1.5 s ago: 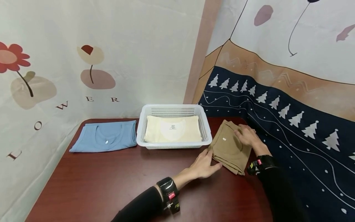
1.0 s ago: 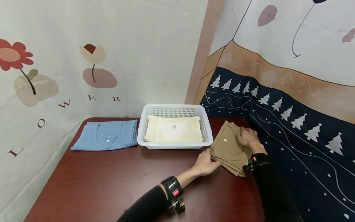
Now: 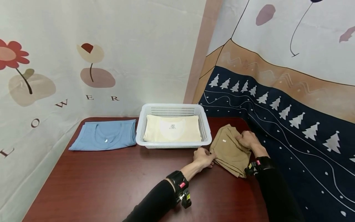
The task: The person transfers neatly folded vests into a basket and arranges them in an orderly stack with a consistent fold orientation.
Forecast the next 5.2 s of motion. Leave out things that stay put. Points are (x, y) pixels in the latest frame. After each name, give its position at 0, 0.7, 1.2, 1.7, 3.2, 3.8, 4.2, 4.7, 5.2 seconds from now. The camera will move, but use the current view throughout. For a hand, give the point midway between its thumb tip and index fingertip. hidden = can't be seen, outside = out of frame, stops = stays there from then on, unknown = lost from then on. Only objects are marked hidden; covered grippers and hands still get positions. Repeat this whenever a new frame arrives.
folded tan vest: (231, 151) (230, 159) (222, 168) (205, 176) (179, 182) (179, 182) (177, 181) (176, 170) (174, 149)
left hand: (216, 157) (213, 160) (200, 162) (179, 163) (154, 178) (153, 179) (149, 178) (144, 165) (144, 144)
right hand: (243, 140) (243, 147) (240, 156) (224, 167) (205, 178) (207, 179) (207, 176) (207, 165) (205, 146)

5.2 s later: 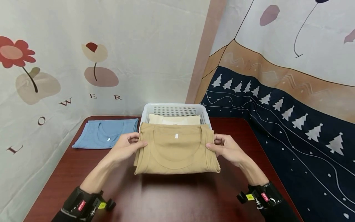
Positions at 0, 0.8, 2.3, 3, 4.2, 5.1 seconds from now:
folded tan vest: (176, 149) (175, 121) (175, 126) stops
left hand: (147, 143) (149, 114) (154, 118) (155, 121) (159, 127) (164, 122)
right hand: (207, 146) (204, 118) (200, 120) (199, 124) (198, 128) (193, 126)

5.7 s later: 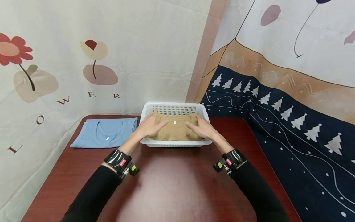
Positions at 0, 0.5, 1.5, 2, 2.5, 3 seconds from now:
left hand: (162, 115) (154, 117) (109, 128) (92, 129) (87, 129) (87, 129)
right hand: (192, 118) (191, 120) (151, 142) (119, 156) (117, 145) (121, 137)

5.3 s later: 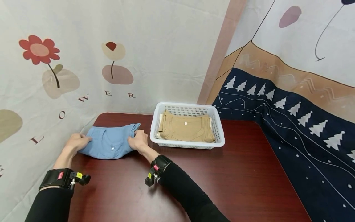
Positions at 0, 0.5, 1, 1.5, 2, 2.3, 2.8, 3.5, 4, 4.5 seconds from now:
folded light blue vest: (110, 142) (107, 138) (110, 127) (119, 120) (134, 114) (147, 112) (169, 112) (188, 115) (188, 121) (188, 124)
left hand: (86, 141) (82, 136) (82, 123) (89, 115) (106, 109) (119, 106) (143, 105) (163, 108) (162, 114) (165, 118)
right hand: (130, 140) (124, 134) (130, 120) (145, 112) (162, 107) (174, 107) (195, 108) (212, 112) (210, 118) (212, 123)

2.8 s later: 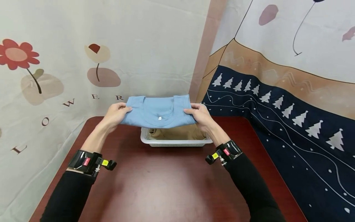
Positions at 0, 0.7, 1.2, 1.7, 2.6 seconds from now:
folded light blue vest: (159, 112) (177, 114) (177, 120) (178, 123) (177, 125)
left hand: (131, 107) (152, 109) (152, 115) (155, 118) (154, 119)
right hand: (184, 107) (201, 110) (200, 116) (202, 120) (198, 124)

